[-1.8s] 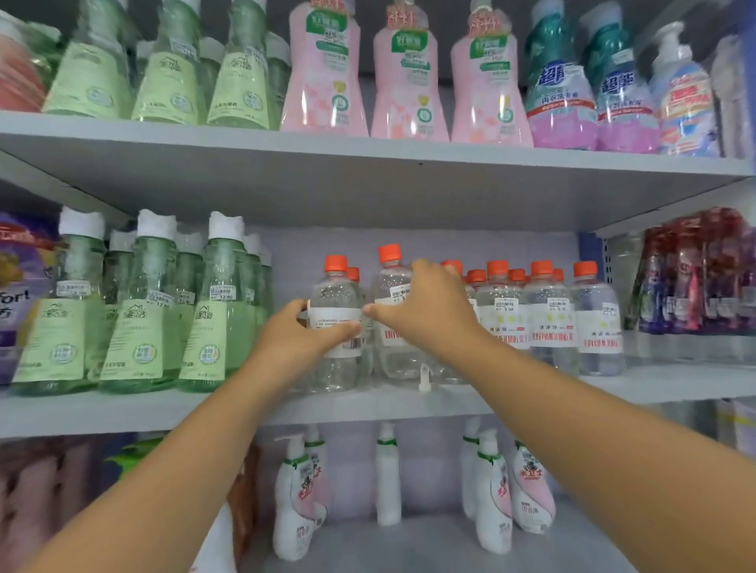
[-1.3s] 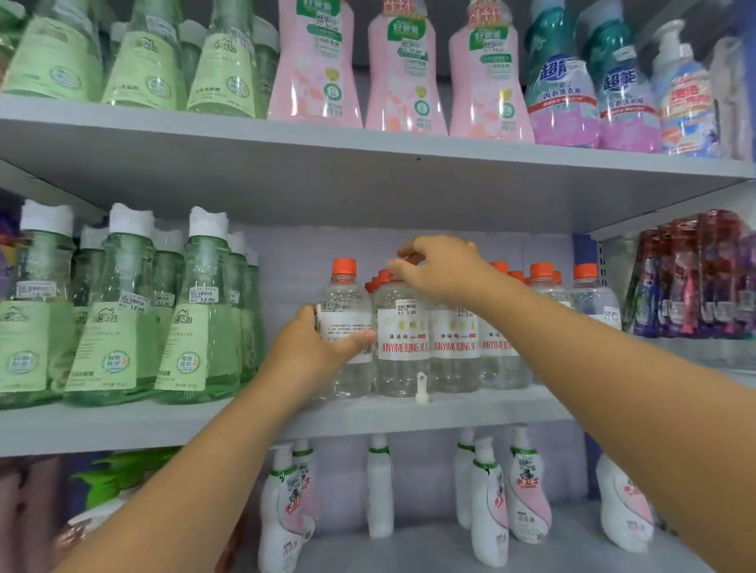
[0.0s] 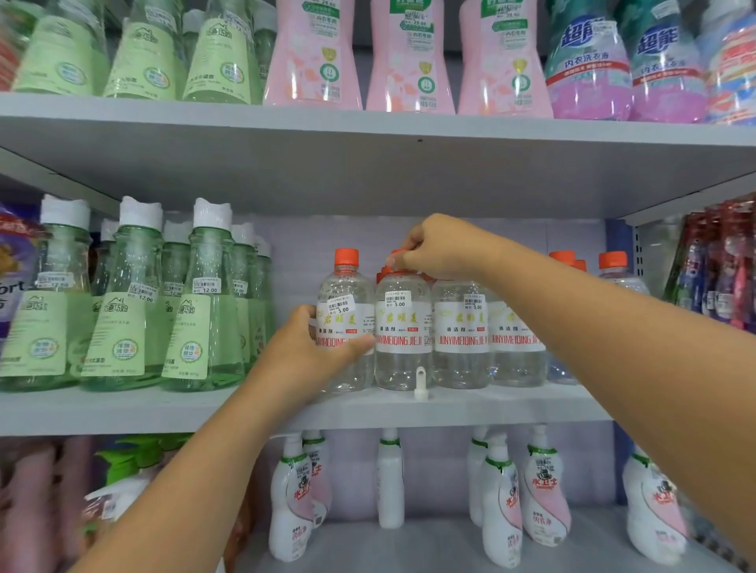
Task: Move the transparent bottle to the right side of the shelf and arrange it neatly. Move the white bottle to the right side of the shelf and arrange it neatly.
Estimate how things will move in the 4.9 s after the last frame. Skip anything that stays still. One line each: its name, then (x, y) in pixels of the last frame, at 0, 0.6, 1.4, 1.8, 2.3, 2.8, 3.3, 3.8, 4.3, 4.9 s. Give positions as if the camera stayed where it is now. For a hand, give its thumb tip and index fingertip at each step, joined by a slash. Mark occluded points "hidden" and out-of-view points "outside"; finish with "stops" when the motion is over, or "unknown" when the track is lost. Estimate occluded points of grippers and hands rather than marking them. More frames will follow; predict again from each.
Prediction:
clear bottle with orange cap: (620, 281) (620, 281) (651, 321) (649, 321) (632, 323) (622, 319) stops
white and pink pump bottle: hidden hidden hidden hidden hidden outside outside outside (275, 549) (543, 545)
white and pink pump bottle: (202, 564) (202, 564) (202, 564) (202, 564) (202, 564) (202, 564) (202, 564) (191, 549) (368, 530) (617, 547)
left hand: (370, 330)/(336, 313) (362, 334)/(330, 312) (368, 338)/(325, 313) (371, 341)/(325, 316) (368, 342)/(323, 316) (302, 465)/(255, 423) outside/(105, 570) outside outside/(272, 534) (532, 571)/(519, 536)
right hand: (386, 259)/(404, 266) (387, 259)/(404, 266) (611, 337)/(622, 314) (610, 344)/(624, 322) (607, 344)/(625, 321) (669, 393)/(700, 358) outside outside/(198, 553) (357, 566)/(366, 530) outside/(622, 549)

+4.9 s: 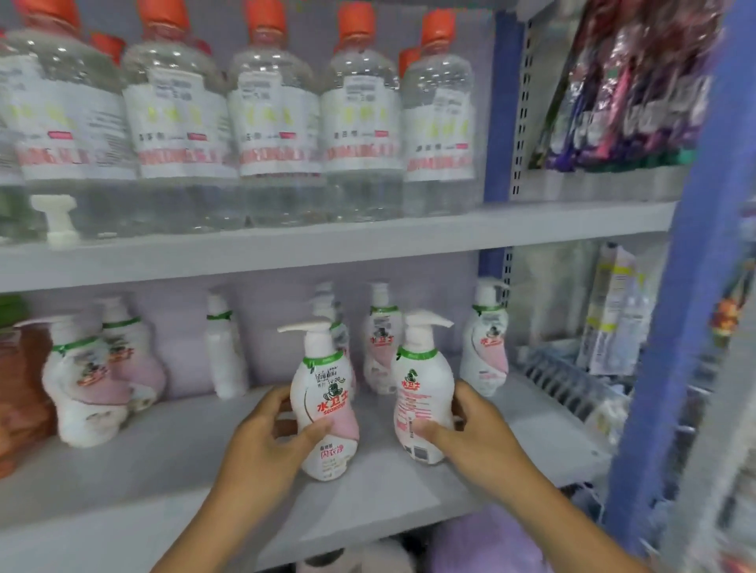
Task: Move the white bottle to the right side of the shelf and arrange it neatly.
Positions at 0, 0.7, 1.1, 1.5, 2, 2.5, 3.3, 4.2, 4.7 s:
white and pink pump bottle: (324, 404) (344, 391) (344, 391) (344, 391) (344, 391) (344, 391) (344, 391) (348, 394) (433, 356)
white and pink pump bottle: (423, 392) (447, 385) (457, 370) (489, 344) (495, 341) (493, 335) (493, 332) (498, 310) (498, 310)
white and pink pump bottle: (486, 343) (486, 343) (509, 359) (525, 360) (523, 360) (516, 354) (519, 354) (524, 344) (524, 344)
white and pink pump bottle: (382, 343) (382, 343) (382, 343) (382, 343) (382, 343) (382, 343) (382, 343) (402, 357) (486, 376)
left hand: (326, 426)/(314, 397) (455, 430)/(423, 382) (473, 392)/(448, 362) (488, 379)/(484, 352) (487, 365)/(486, 353) (488, 356)/(486, 346) (487, 359)/(485, 349) (355, 422)/(340, 388) (449, 373)/(425, 350)
right hand: (417, 428)/(422, 395) (461, 349)/(490, 336) (491, 384)/(518, 359) (508, 383)/(533, 354) (507, 382)/(537, 354) (498, 376)/(523, 353) (500, 379)/(522, 355) (385, 366)/(403, 355) (453, 397)/(504, 361)

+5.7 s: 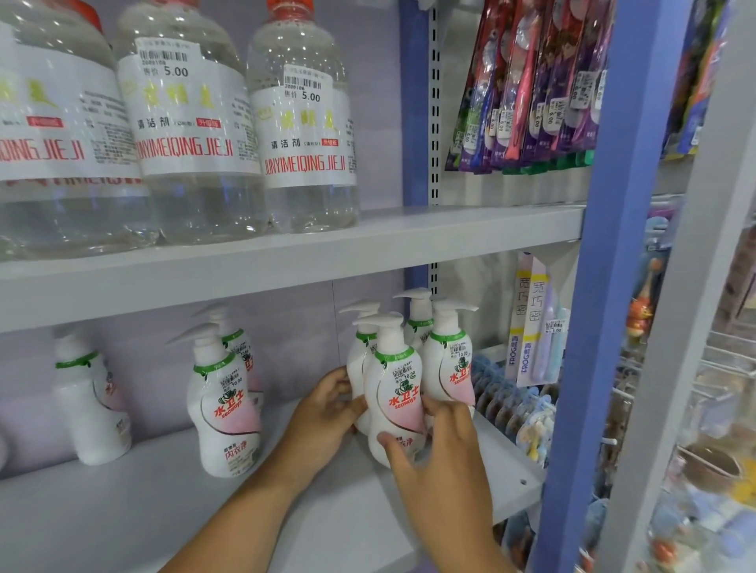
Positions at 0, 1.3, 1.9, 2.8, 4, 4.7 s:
white and pink pump bottle: (223, 405) (223, 405) (223, 405) (241, 436) (322, 416) (323, 412)
white and pink pump bottle: (91, 399) (91, 399) (91, 399) (90, 406) (299, 392) (304, 388)
left hand: (370, 399)/(365, 373) (391, 434)/(374, 397) (360, 398)/(345, 395) (114, 416)/(84, 402) (302, 413)/(302, 388) (305, 409)/(311, 389)
right hand: (378, 438)/(414, 399) (432, 408)/(453, 373) (440, 410)/(464, 374) (225, 459)/(278, 417) (305, 457)/(359, 411) (309, 454)/(357, 414)

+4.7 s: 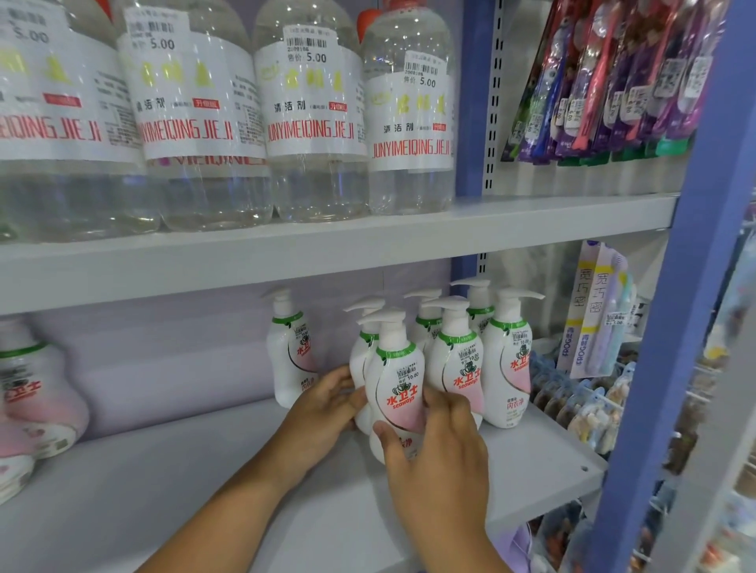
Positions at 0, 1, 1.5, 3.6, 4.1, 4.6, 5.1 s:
white and pink pump bottle: (366, 369) (367, 365) (365, 362) (353, 351) stops
white and pink pump bottle: (291, 352) (291, 352) (291, 352) (291, 352) (291, 349) (293, 395) (307, 414)
white and pink pump bottle: (12, 461) (12, 461) hidden outside (125, 430) (174, 420) (248, 408)
left hand: (369, 388)/(371, 370) (366, 404)/(360, 377) (362, 400)/(359, 374) (23, 424)/outside (141, 461)/(141, 418) (190, 452)/(180, 413) (264, 441)/(256, 396)
right hand: (375, 431)/(419, 395) (383, 438)/(421, 405) (405, 425)/(437, 401) (367, 398)/(392, 355) (263, 361)/(308, 332) (254, 419)/(311, 368) (279, 441)/(344, 367)

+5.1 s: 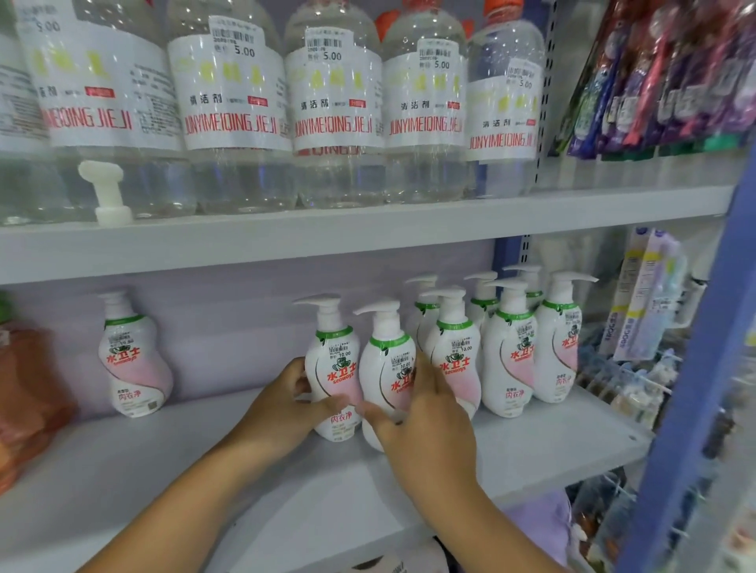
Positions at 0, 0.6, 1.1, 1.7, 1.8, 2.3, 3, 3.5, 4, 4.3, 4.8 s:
white and pink pump bottle: (333, 372) (336, 355) (344, 368) (355, 364) (356, 361) (367, 343) (375, 312) stops
white and pink pump bottle: (134, 358) (134, 358) (134, 358) (134, 356) (137, 357) (281, 377) (329, 394) (339, 391) stops
left hand: (348, 401)/(332, 365) (402, 415)/(378, 394) (344, 386)/(331, 361) (167, 369)/(125, 365) (170, 373)/(143, 377) (304, 404)/(281, 379) (351, 422)/(329, 389) (361, 423)/(329, 391) (355, 418)/(328, 391) (357, 421)/(337, 394) (358, 421)/(335, 392)
right hand: (361, 401)/(413, 340) (429, 327)/(454, 281) (352, 303)/(353, 264) (349, 295)/(347, 294) (354, 290)/(352, 290) (367, 289)/(355, 284) (377, 315)/(370, 312) (409, 294)/(393, 274) (548, 361)/(561, 332) (534, 381)/(549, 350) (534, 377)/(556, 340)

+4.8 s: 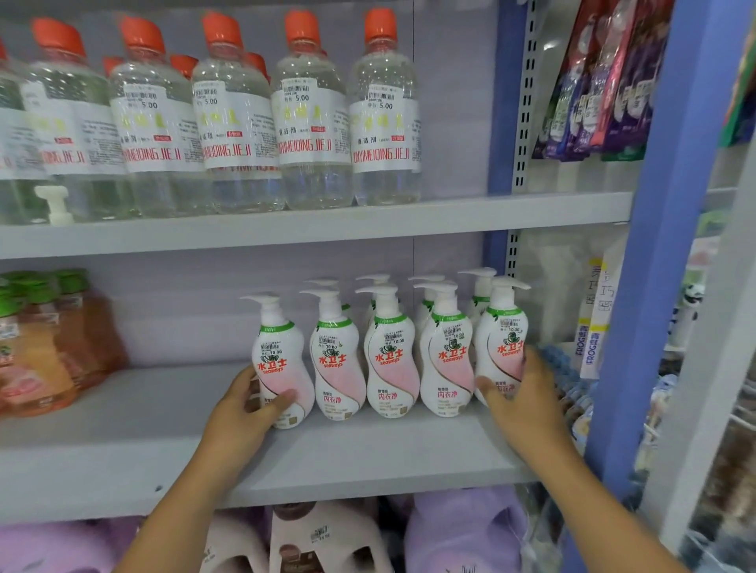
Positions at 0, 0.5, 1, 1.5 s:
right hand: (478, 381)/(513, 348) (435, 386)/(529, 339) (384, 390)/(409, 368) (483, 379)/(526, 354)

